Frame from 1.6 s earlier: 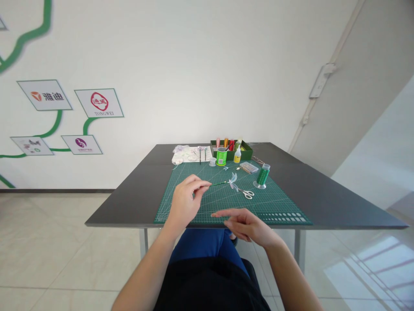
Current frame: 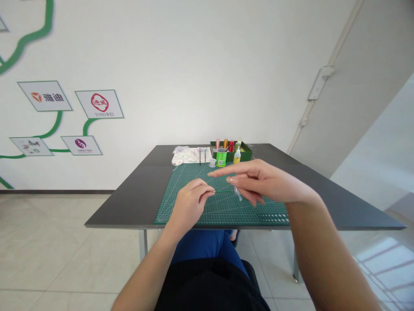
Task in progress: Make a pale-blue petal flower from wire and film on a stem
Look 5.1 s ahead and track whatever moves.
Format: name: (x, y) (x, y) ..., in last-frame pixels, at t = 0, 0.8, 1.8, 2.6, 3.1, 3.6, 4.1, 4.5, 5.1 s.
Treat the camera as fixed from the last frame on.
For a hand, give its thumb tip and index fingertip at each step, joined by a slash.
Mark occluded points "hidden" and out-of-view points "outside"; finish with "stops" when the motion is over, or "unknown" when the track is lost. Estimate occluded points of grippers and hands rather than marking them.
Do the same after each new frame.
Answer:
pale-blue flower on green wire stem: (234, 190) (235, 194) (232, 188) (230, 181) (237, 181) (231, 171) (235, 165) (238, 155) (229, 145)
left hand: (212, 190)/(216, 194) (213, 193)/(215, 196) (209, 189)/(214, 192) (212, 186)/(214, 187) (216, 184)/(220, 186) (210, 175)/(215, 176) (216, 165)/(220, 168) (221, 154)/(224, 157) (215, 144)/(218, 147)
right hand: (228, 183)/(209, 178) (217, 187)/(207, 185) (215, 220)/(203, 216) (241, 207)/(236, 203) (226, 205)/(225, 190) (221, 206)/(212, 199) (232, 187)/(217, 189) (231, 133)/(222, 133) (232, 128)/(225, 129)

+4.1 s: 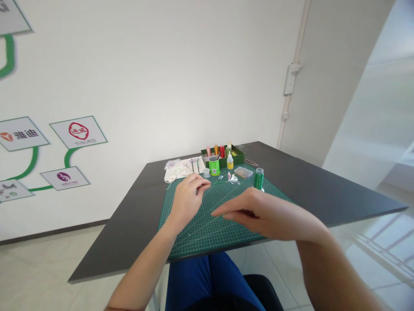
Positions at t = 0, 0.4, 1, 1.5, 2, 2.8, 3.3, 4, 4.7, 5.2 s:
pale-blue flower on green wire stem: (228, 181) (228, 169) (218, 157) (218, 158) (215, 154) (204, 150) (210, 158) (213, 159) (215, 158) (210, 149)
left hand: (208, 184)/(213, 186) (210, 170)/(215, 173) (203, 159)/(207, 161) (203, 159)/(207, 161) (202, 155)/(204, 157) (191, 153)/(194, 154) (196, 158)/(200, 160) (198, 159)/(202, 162) (202, 157)/(203, 160) (197, 153)/(200, 153)
right hand: (226, 215)/(210, 220) (215, 150)/(206, 151) (216, 142)/(210, 144) (218, 143)/(211, 144) (208, 150)/(203, 154) (204, 168)/(203, 175) (207, 161)/(200, 163) (214, 152)/(205, 152) (216, 157)/(209, 159) (210, 163)/(203, 167)

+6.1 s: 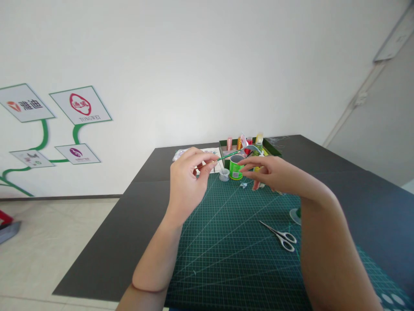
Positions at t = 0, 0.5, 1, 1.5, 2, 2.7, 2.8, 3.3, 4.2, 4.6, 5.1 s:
pale-blue flower on green wire stem: (239, 150) (238, 150) (242, 156) (248, 169) (254, 180) (256, 187) (257, 190) (273, 224) (231, 188) (229, 187) (223, 184)
left hand: (213, 161)/(220, 161) (213, 158)/(219, 158) (216, 161)/(221, 161) (222, 169)/(226, 173) (227, 175)/(231, 180) (228, 179)/(234, 184) (229, 182)/(235, 188) (243, 210)/(245, 216) (217, 197)/(218, 198) (214, 196)/(217, 195) (212, 195)/(216, 194)
right hand: (241, 175)/(233, 166) (221, 178)/(208, 165) (241, 189)/(228, 191) (258, 205)/(237, 203) (272, 182)/(247, 174) (274, 162)/(255, 154) (273, 161)/(255, 154) (251, 183)/(239, 177) (226, 207)/(218, 203) (225, 209)/(217, 205) (225, 212)/(215, 209)

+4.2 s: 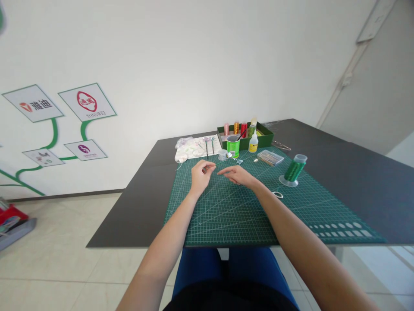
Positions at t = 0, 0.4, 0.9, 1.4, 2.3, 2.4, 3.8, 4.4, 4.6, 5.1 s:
pale-blue flower on green wire stem: (227, 158) (226, 158) (220, 157) (221, 159) (226, 168) (226, 167) (236, 179) stops
left hand: (215, 167)/(216, 167) (213, 167)/(216, 166) (212, 167)/(215, 165) (211, 168)/(214, 166) (214, 174)/(219, 173) (213, 174)/(218, 173) (221, 180)/(225, 180) stops
right hand: (224, 176)/(217, 176) (223, 179)/(216, 178) (223, 181)/(215, 181) (221, 183)/(214, 184) (224, 188)/(214, 188) (224, 188)/(214, 188) (233, 168)/(225, 167) (235, 171)/(225, 170) stops

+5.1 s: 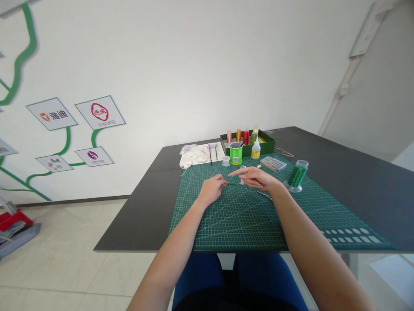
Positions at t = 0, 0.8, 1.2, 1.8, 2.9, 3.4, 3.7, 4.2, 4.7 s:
pale-blue flower on green wire stem: (239, 183) (240, 184) (243, 188) (246, 183) (231, 167) (226, 164) (218, 161) (214, 158) (225, 164)
left hand: (224, 184)/(229, 184) (224, 184)/(229, 185) (227, 185)/(230, 187) (230, 183)/(232, 185) (224, 177)/(221, 176) (222, 176)/(221, 173) (218, 173)/(216, 170) (214, 171)/(213, 169) (222, 176)/(220, 174)
right hand: (239, 177)/(229, 177) (241, 177)/(233, 178) (243, 174)/(233, 172) (240, 173)/(231, 171) (233, 183)/(224, 182) (233, 181)/(224, 180) (237, 172)/(229, 169) (245, 165)/(246, 161) (230, 175)/(227, 163)

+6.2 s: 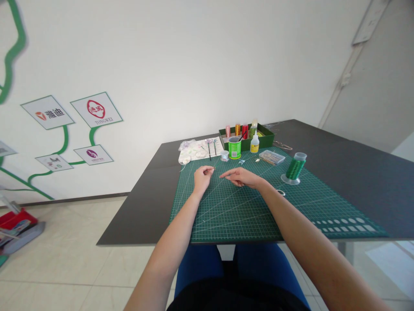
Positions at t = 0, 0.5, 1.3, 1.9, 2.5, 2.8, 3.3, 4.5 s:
pale-blue flower on green wire stem: (221, 161) (226, 169) (235, 180) (239, 185) (240, 178) (235, 167) (226, 159) (216, 156)
left hand: (212, 170)/(215, 169) (213, 174)/(217, 174) (220, 178)/(224, 179) (224, 181)/(228, 183) (226, 177)/(227, 178) (222, 172)/(223, 172) (217, 168)/(217, 167) (210, 165)/(211, 164)
right hand: (226, 179)/(219, 178) (227, 179)/(219, 178) (234, 164)/(228, 165) (238, 159)/(232, 158) (237, 165)/(233, 164) (234, 170)/(231, 170) (230, 176)/(226, 175) (229, 182)/(225, 184)

